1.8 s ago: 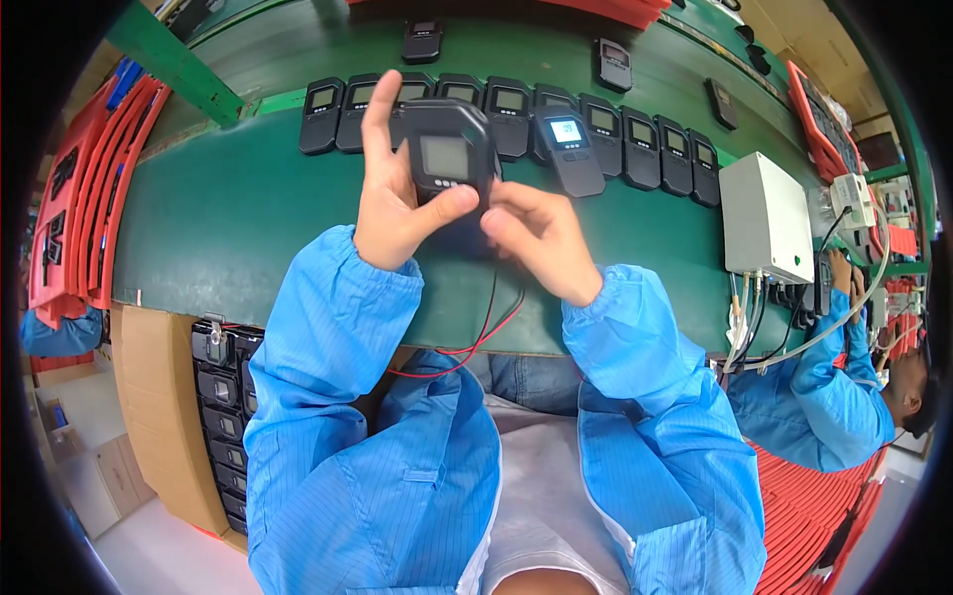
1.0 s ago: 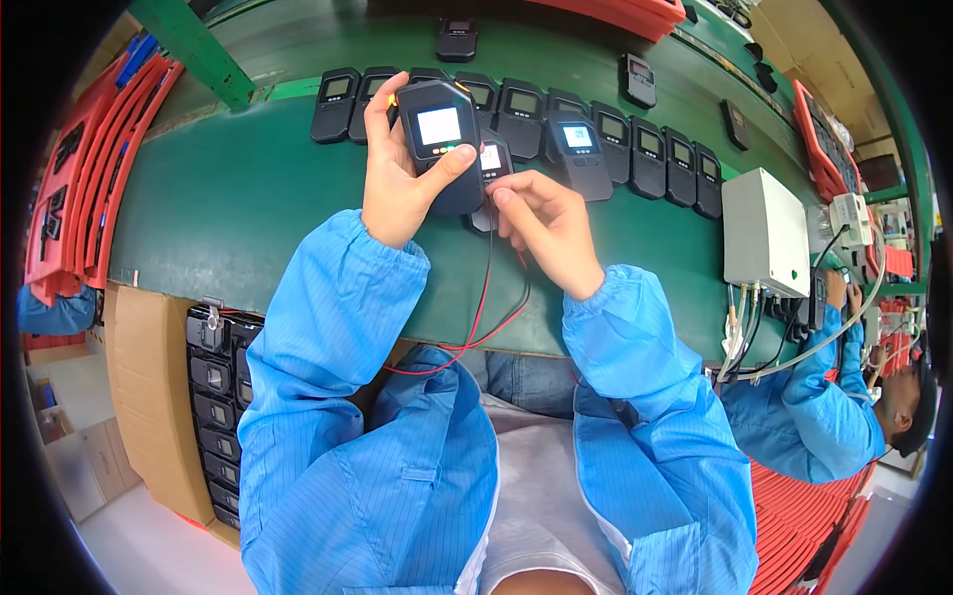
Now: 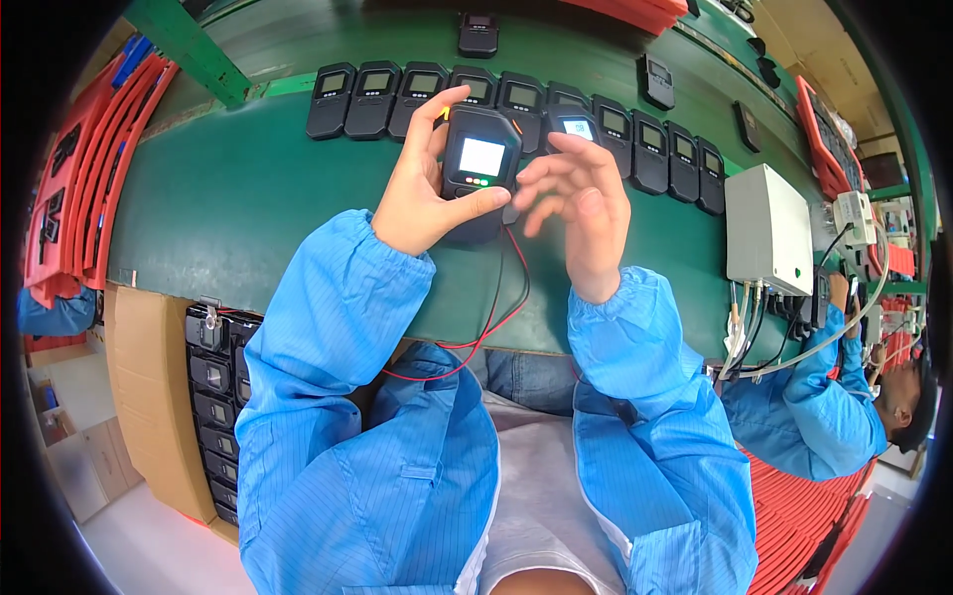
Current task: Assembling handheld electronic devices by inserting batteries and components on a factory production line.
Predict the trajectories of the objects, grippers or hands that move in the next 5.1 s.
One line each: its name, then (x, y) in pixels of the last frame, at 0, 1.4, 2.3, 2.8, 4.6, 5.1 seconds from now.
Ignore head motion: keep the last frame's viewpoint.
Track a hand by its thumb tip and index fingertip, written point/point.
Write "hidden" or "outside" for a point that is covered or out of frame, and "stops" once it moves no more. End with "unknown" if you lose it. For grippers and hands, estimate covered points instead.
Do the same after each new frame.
black handheld meter: (478, 171) (405, 270) stops
black handheld meter: (329, 101) (329, 101) (336, 82) (334, 88) (314, 109) (314, 109)
left hand: (511, 196)/(469, 90) (423, 183)/(407, 182) (372, 96)/(361, 66) (376, 108)/(369, 71) unknown
right hand: (587, 185)/(556, 138) (548, 161)/(553, 135) (554, 160)/(601, 106) (552, 165)/(596, 109) (552, 165)/(594, 109) unknown

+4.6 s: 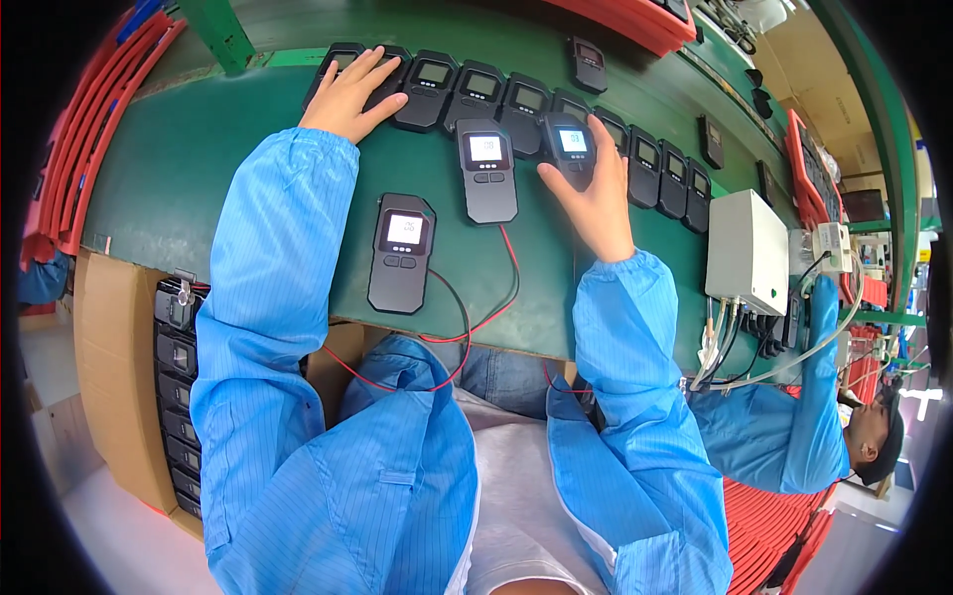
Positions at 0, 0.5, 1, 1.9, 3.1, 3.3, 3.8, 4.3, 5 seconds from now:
black handheld meter: (570, 152) (569, 153) (569, 154) (527, 159) (528, 143) (527, 153) (520, 166) (521, 164) (519, 124)

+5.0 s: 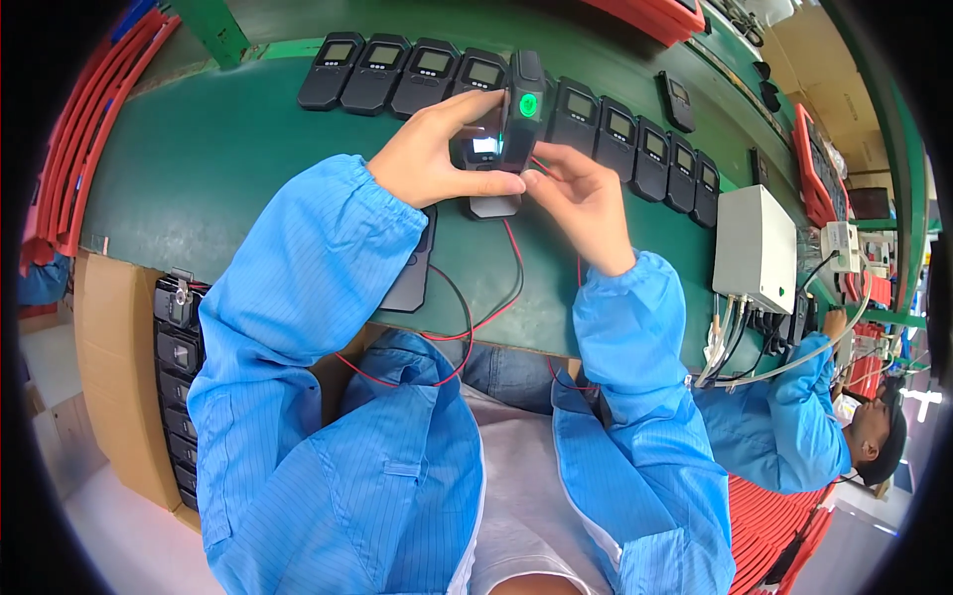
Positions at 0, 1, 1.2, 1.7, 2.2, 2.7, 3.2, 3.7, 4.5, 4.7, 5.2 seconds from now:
black handheld meter: (487, 164) (487, 164) (487, 164) (487, 164) (487, 164) (487, 164) (487, 164) (492, 164) (520, 142) (515, 137) (522, 128)
black handheld meter: (523, 113) (607, 51) stops
black handheld meter: (329, 71) (312, 67) (305, 68) (514, 103) (535, 107) (513, 99) (577, 125) (586, 122) (586, 128) (579, 128) (579, 133)
yellow-green wired dummy battery pack: hidden (561, 119) (558, 124) (557, 131) (530, 160) hidden hidden hidden hidden hidden hidden
left hand: (511, 180)/(525, 108) (330, 75)/(323, 48) (313, 69)/(306, 43) (512, 129)/(511, 50) (522, 160)/(523, 66) (540, 160)/(488, 43) (491, 148)/(473, 87) (481, 184)/(464, 105) (502, 149)/(489, 69) (501, 143)/(485, 63) (500, 136)/(484, 51)
right hand: (525, 177)/(521, 147) (575, 131)/(572, 121) (567, 135)/(569, 123) (566, 144)/(569, 131) (546, 174)/(541, 158) (535, 174)/(555, 121) (579, 141)/(574, 123) (586, 135)/(581, 122) (606, 140)/(623, 122) (585, 154)/(608, 139) (578, 156)/(601, 151)

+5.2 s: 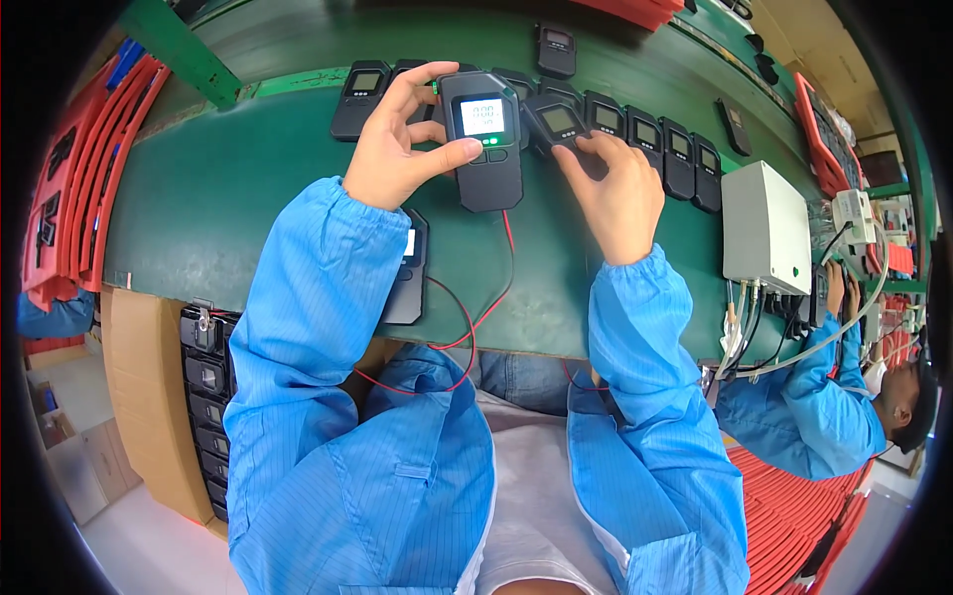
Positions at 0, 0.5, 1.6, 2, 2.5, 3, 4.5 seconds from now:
black handheld meter: (484, 141) (477, 137) (462, 159) (459, 182) (381, 131) outside hidden
black handheld meter: (359, 100) (359, 100) (359, 100) (359, 100) (359, 100) (359, 100) (330, 94)
left hand: (478, 149)/(454, 68) (479, 141)/(454, 68) (463, 122)/(447, 94) (473, 147)/(444, 128) (429, 77)/(414, 73) (412, 114)/(395, 77) (343, 113)/(323, 72)
right hand: (565, 157)/(589, 149) (571, 154)/(589, 149) (492, 178)/(480, 204) (476, 226)/(488, 199) (454, 172)/(461, 93) outside (527, 138)/(526, 114)

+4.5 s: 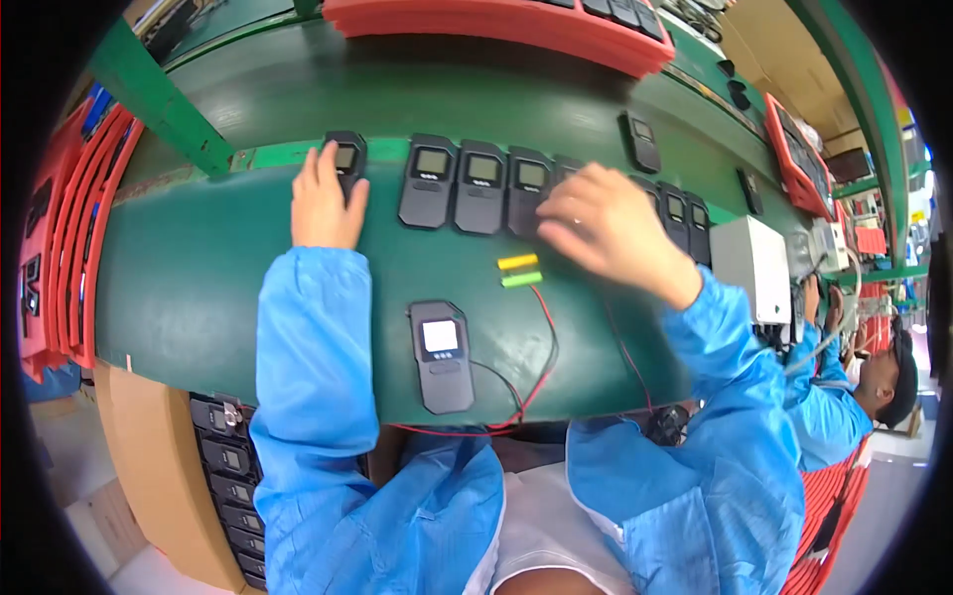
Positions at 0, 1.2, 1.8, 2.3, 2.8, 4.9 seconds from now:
black handheld meter: (441, 356) (441, 356) (441, 356) (441, 356) (439, 356) (538, 293)
black handheld meter: (344, 167) (520, 247) (532, 249) (525, 244) (544, 255) hidden
left hand: (355, 184)/(333, 139) (521, 278)/(480, 163) (525, 294)/(504, 176) (520, 285)/(502, 181) (430, 325)/(456, 255) (530, 234)/(525, 182)
right hand: (556, 227)/(555, 203) (541, 266)/(533, 227) (512, 307)/(533, 266) (511, 299)/(526, 248) (534, 265)/(524, 237) (527, 322)/(482, 312)

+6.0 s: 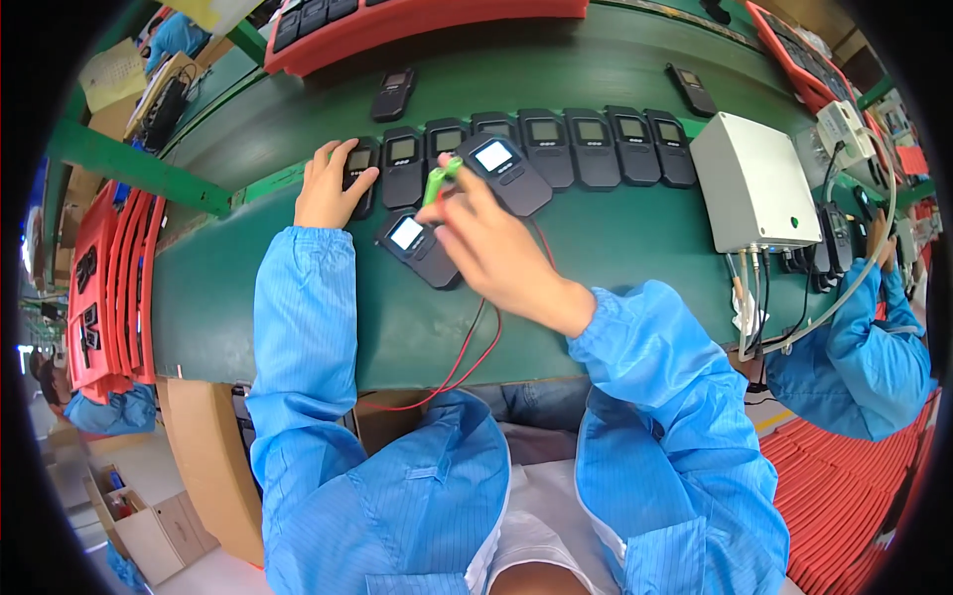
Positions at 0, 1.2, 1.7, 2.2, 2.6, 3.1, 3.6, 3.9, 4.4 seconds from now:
black handheld meter: (359, 176) (399, 211) (403, 212) (393, 211) (399, 202) (407, 215) (410, 216) (409, 218) (410, 227)
green wired dummy battery pack: (439, 183) (467, 204) (467, 202) (456, 226) hidden hidden hidden hidden hidden
left hand: (369, 172)/(353, 136) (439, 257)/(378, 153) (445, 254)/(383, 156) (435, 254)/(376, 155) (425, 251)/(376, 153) (432, 232)/(401, 162) (431, 231)/(402, 165) (431, 232)/(404, 165) (436, 245)/(400, 158)
right hand: (448, 233)/(433, 216) (464, 209)/(477, 193) (466, 211)/(481, 194) (452, 266)/(465, 213) (445, 275)/(447, 229) (452, 258)/(451, 245) (449, 257)/(446, 238) (445, 260)/(446, 243) (444, 277)/(436, 263)

